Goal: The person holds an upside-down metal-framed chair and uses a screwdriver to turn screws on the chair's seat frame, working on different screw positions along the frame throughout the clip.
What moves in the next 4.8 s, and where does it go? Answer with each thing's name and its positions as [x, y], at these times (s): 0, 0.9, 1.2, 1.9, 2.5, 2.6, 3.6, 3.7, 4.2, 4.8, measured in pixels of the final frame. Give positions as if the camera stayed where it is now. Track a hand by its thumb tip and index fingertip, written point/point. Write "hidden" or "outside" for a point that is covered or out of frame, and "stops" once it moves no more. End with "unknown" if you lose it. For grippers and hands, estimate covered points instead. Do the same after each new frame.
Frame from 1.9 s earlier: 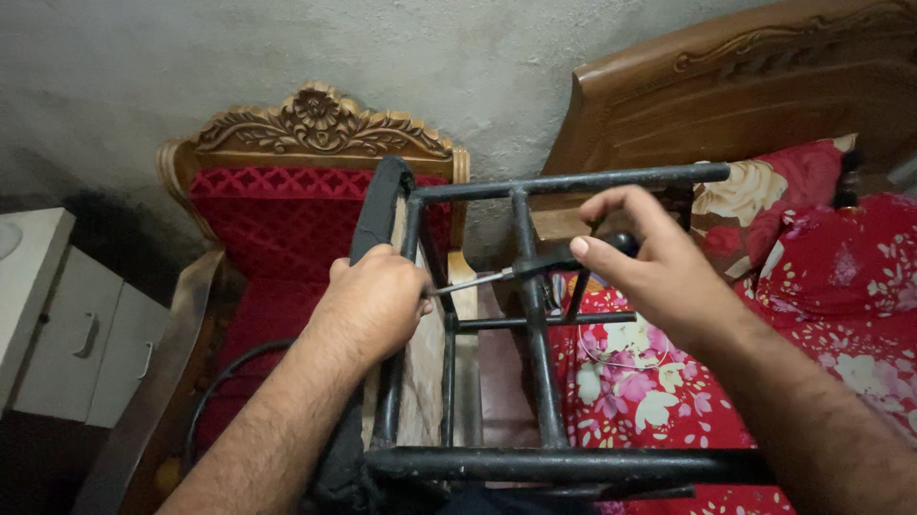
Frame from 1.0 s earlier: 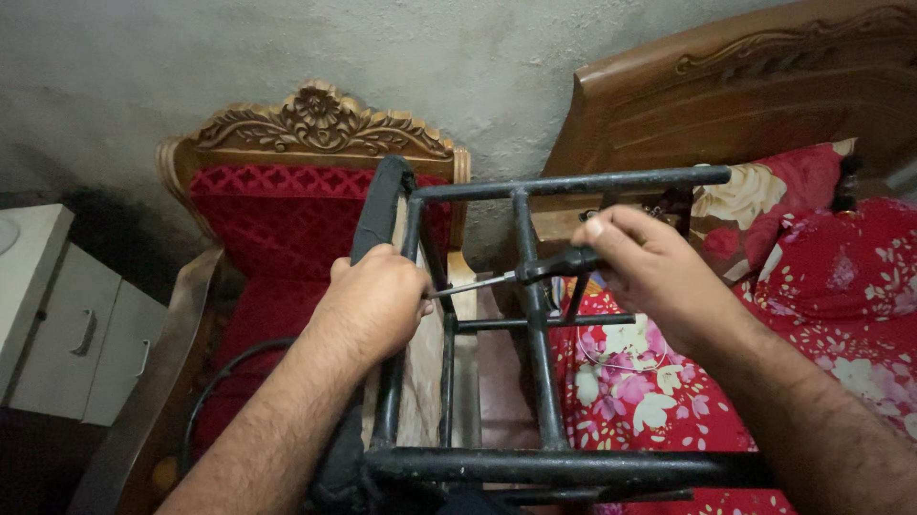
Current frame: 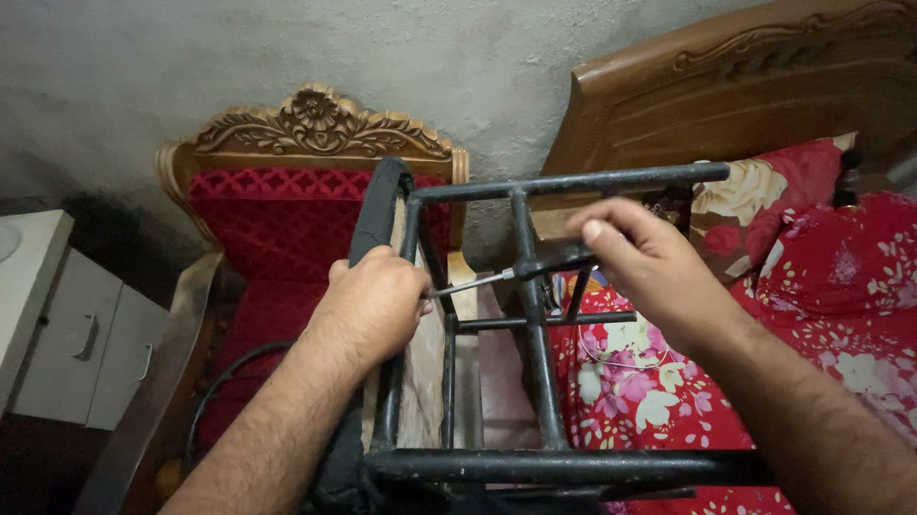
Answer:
right hand: [595, 232]/[578, 235] [593, 245]/[593, 228] [585, 222]/[582, 240] [590, 253]/[587, 242] [586, 230]/[578, 242] [591, 235]/[579, 236] [587, 259]/[590, 222] [588, 243]/[591, 244] [587, 222]/[573, 248] [590, 242]/[582, 230]

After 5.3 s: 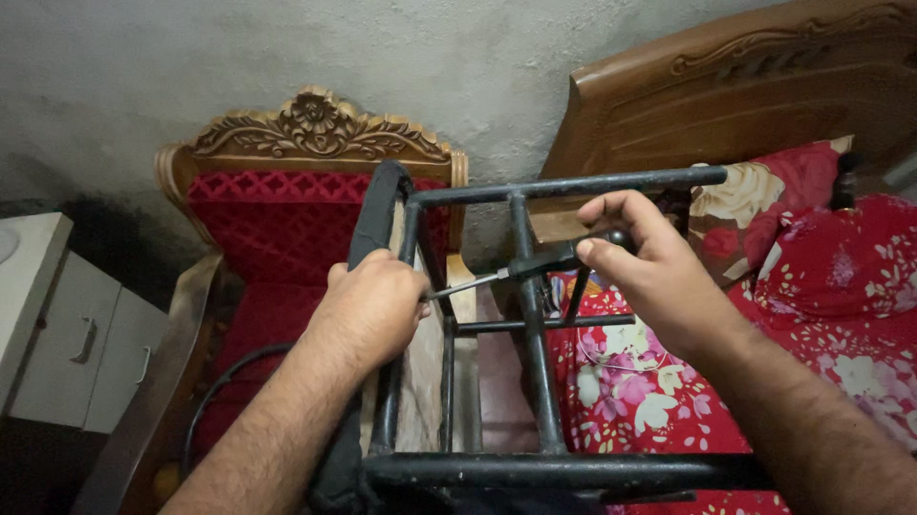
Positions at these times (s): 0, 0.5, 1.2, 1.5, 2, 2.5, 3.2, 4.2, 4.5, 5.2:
right hand: [600, 249]/[593, 235] [588, 260]/[588, 234] [592, 220]/[580, 246] [591, 220]/[585, 243] [588, 223]/[578, 243] [586, 235]/[575, 244] [587, 258]/[586, 244] [586, 226]/[581, 247] [582, 260]/[585, 247] [592, 251]/[593, 232]

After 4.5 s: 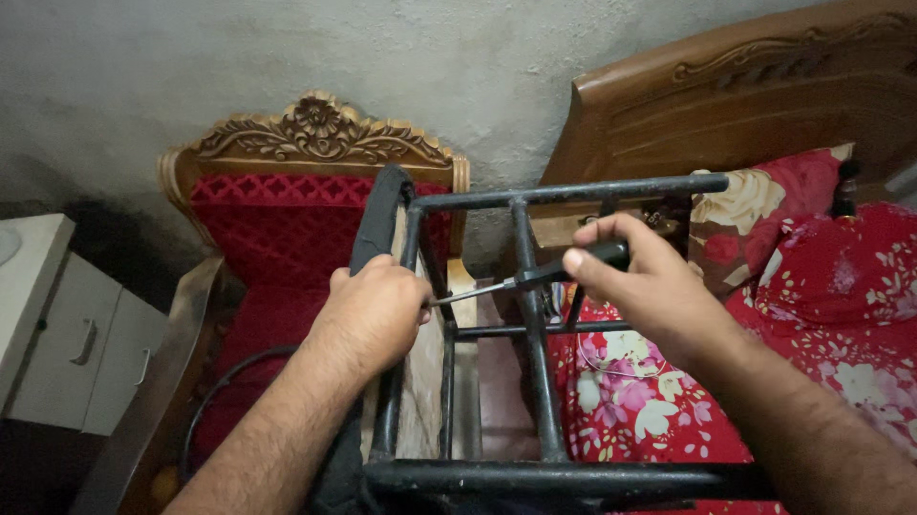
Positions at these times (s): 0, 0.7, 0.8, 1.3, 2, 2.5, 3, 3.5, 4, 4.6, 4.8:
right hand: [583, 266]/[586, 253] [594, 257]/[594, 238] [588, 266]/[590, 237] [587, 264]/[581, 241] [584, 239]/[573, 250] [585, 242]/[578, 249] [595, 252]/[589, 239] [588, 259]/[592, 227] [591, 267]/[594, 231] [580, 262]/[575, 237] [606, 228]/[587, 235]

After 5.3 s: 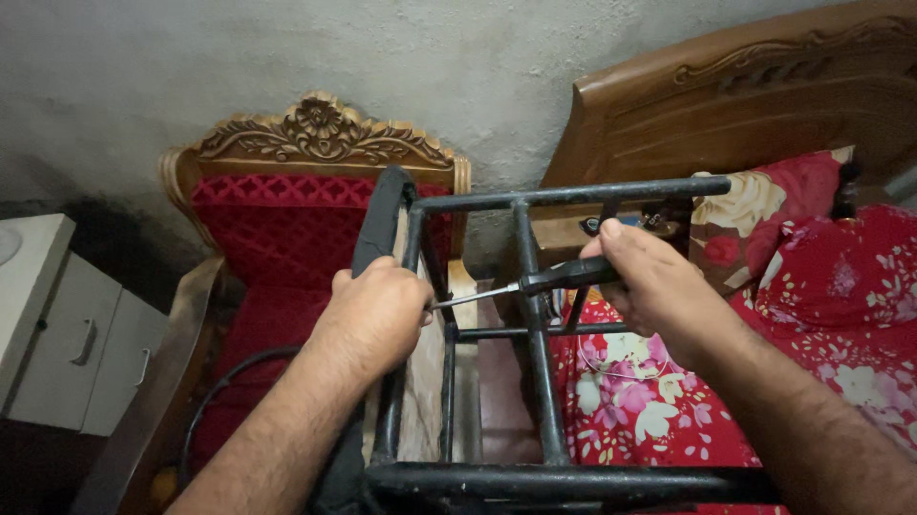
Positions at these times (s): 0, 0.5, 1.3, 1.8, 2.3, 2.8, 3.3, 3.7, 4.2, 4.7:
right hand: [598, 236]/[588, 250] [592, 232]/[582, 249] [596, 234]/[587, 248] [589, 241]/[581, 247] [595, 239]/[584, 247] [599, 257]/[600, 233] [593, 265]/[599, 226] [592, 258]/[594, 230] [585, 266]/[596, 225] [584, 268]/[588, 216]

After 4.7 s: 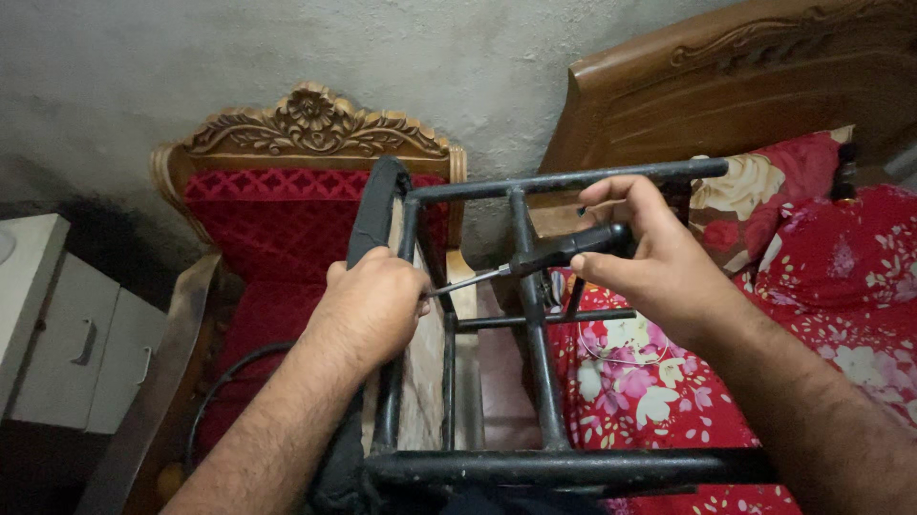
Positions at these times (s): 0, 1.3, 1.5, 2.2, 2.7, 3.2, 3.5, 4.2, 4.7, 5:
left hand: [420, 308]/[419, 307] [450, 307]/[445, 305] [442, 311]/[440, 303] [420, 321]/[413, 310] [432, 318]/[414, 305] [420, 307]/[408, 295] [422, 312]/[409, 295] [411, 314]/[406, 296] [406, 316]/[401, 302] [409, 323]/[404, 302]
right hand: [582, 254]/[586, 202] [595, 247]/[575, 232] [595, 226]/[580, 244] [596, 251]/[582, 241] [586, 250]/[575, 223] [583, 252]/[575, 226] [573, 217]/[559, 227] [579, 253]/[563, 240] [579, 244]/[567, 248] [579, 273]/[567, 226]

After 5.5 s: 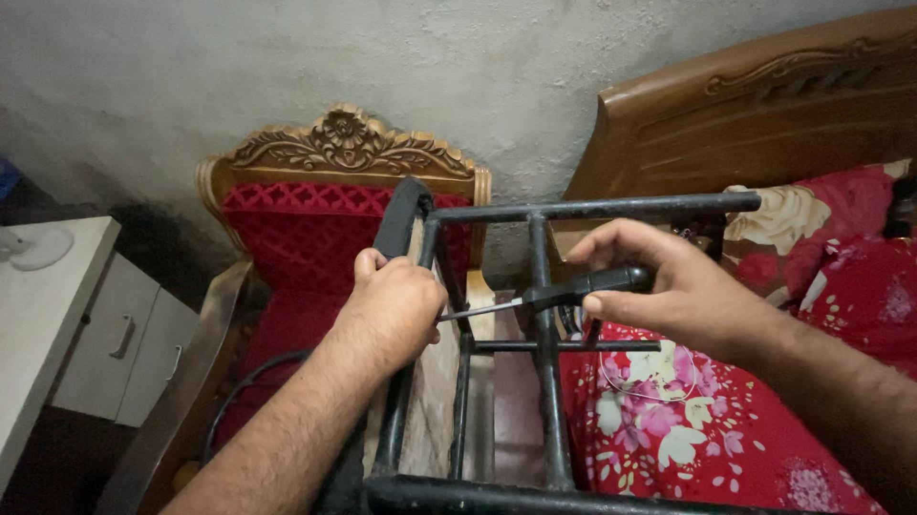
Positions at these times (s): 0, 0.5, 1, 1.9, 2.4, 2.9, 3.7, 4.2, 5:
right hand: [594, 299]/[575, 266] [590, 291]/[578, 259] [588, 285]/[580, 241] [592, 294]/[579, 253] [585, 281]/[574, 266] [597, 265]/[586, 266] [587, 285]/[575, 251] [586, 272]/[572, 257] [594, 277]/[583, 248]

